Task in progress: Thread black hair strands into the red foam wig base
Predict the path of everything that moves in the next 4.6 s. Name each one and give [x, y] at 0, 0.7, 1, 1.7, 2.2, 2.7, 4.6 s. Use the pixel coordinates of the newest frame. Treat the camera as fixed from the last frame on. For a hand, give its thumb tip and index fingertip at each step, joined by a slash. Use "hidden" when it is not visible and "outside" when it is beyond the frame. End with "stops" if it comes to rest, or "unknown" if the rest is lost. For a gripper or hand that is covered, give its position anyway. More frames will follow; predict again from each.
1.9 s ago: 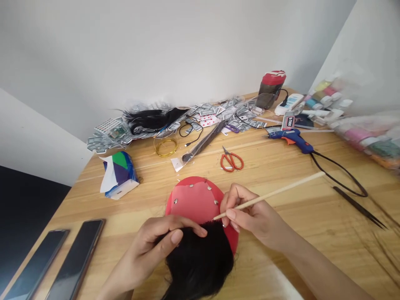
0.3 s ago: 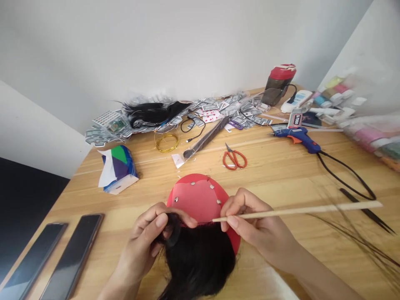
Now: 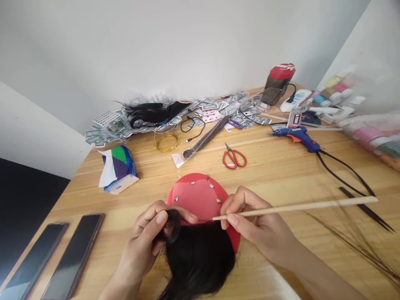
wooden-handled hair hook needle: [294, 208] [293, 209] [291, 207] [284, 203] [278, 199] [283, 197] [286, 247]
small bundle of black hair strands: [171, 225] [172, 222] [172, 221] [171, 220] [174, 222] [177, 223] [159, 233]
left hand: [171, 208]/[165, 230] [168, 206]/[168, 226] [168, 205]/[166, 226] [168, 204]/[165, 225] [171, 203]/[169, 226] [173, 210]/[170, 232] [152, 236]/[160, 224]
right hand: [223, 212]/[232, 221] [223, 213]/[231, 220] [224, 215]/[232, 220] [225, 214]/[234, 218] [228, 208]/[235, 218] [229, 206]/[238, 220] [228, 203]/[234, 198]

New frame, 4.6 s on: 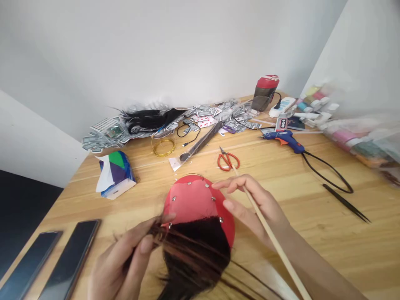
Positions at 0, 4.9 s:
wooden-handled hair hook needle: [271, 234] [264, 244]
right hand: [221, 199]/[227, 195] [221, 220]/[224, 229]

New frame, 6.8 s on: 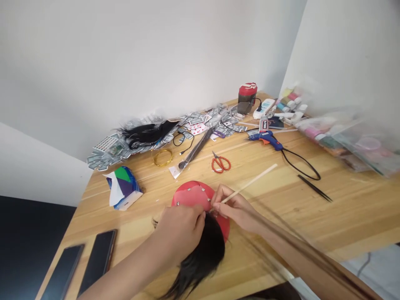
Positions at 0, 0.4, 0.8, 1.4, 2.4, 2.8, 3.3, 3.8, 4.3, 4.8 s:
wooden-handled hair hook needle: [245, 187] [241, 186] [241, 184] [237, 183] [257, 201] [255, 196] [243, 187] [242, 187] [254, 200] [257, 203]
small bundle of black hair strands: [156, 223] [156, 218] [154, 216] [156, 222] [186, 222] [188, 221] [188, 219] [190, 212] [189, 214] [187, 214]
left hand: [199, 211]/[199, 222] [196, 215]/[195, 225] [197, 214]/[193, 226] [184, 234]/[186, 249] [185, 216]/[186, 226] [187, 217]/[190, 227] [183, 214]/[189, 222] [188, 210]/[195, 213] [185, 207]/[189, 211] [184, 209]/[185, 212]
right hand: [212, 202]/[218, 206] [211, 201]/[217, 204] [212, 200]/[217, 203] [210, 198]/[216, 202] [215, 211]/[220, 215] [216, 206]/[220, 210] [214, 202]/[220, 205] [214, 201]/[217, 203] [213, 209]/[212, 212] [212, 210]/[212, 214]

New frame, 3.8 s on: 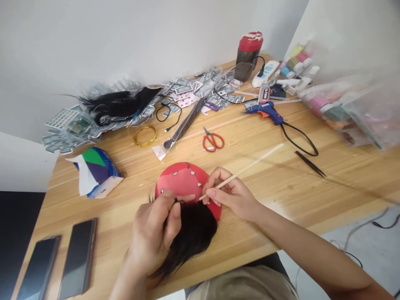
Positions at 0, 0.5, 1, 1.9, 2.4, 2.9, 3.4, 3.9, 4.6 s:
wooden-handled hair hook needle: [241, 172] [256, 186] [259, 190] [253, 186] [251, 183] [251, 183] [248, 180] [247, 180] [243, 174]
left hand: [173, 202]/[181, 205] [168, 199]/[174, 204] [167, 202]/[169, 204] [162, 200]/[167, 210] [166, 205]/[169, 205] [168, 207]/[176, 209] [170, 206]/[174, 205] [169, 207]/[174, 205] [172, 208]/[177, 211]
right hand: [205, 191]/[209, 190] [204, 199]/[203, 202] [203, 200]/[203, 204] [203, 201]/[203, 203] [202, 199]/[203, 201] [202, 199]/[204, 201] [201, 199]/[204, 199] [202, 201]/[205, 201] [201, 195]/[206, 200]

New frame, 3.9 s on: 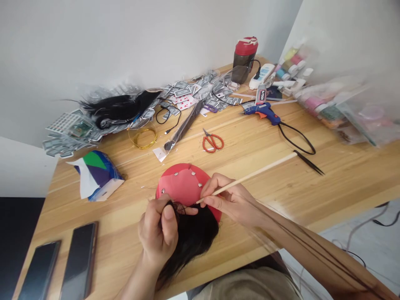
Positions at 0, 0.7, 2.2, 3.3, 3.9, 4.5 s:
wooden-handled hair hook needle: [247, 178] [243, 172] [274, 146] [235, 247] [225, 294] [218, 250]
small bundle of black hair strands: [175, 208] [178, 209] [121, 201] [147, 194] [183, 201] [170, 234]
left hand: [172, 206]/[176, 204] [175, 207]/[179, 210] [109, 198]/[117, 212] [139, 183]/[139, 206] [186, 198]/[187, 211] [171, 236]/[184, 247]
right hand: [203, 199]/[206, 199] [203, 194]/[208, 199] [206, 164]/[217, 172] [193, 205]/[207, 212] [188, 262]/[193, 276] [187, 220]/[181, 219]

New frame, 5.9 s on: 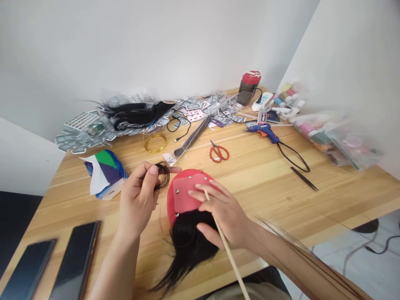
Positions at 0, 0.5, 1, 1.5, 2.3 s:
wooden-handled hair hook needle: [227, 247] [211, 284] [214, 298] [240, 249] [277, 263]
small bundle of black hair strands: [162, 175] [165, 177] [130, 181] [166, 181] [211, 211]
left hand: [159, 162]/[151, 183] [163, 167]/[157, 185] [124, 166]/[123, 188] [161, 173]/[157, 192] [210, 210]/[218, 207]
right hand: [199, 223]/[196, 214] [179, 262]/[180, 256] [182, 279]/[185, 273] [215, 221]/[211, 214] [240, 236]/[234, 241]

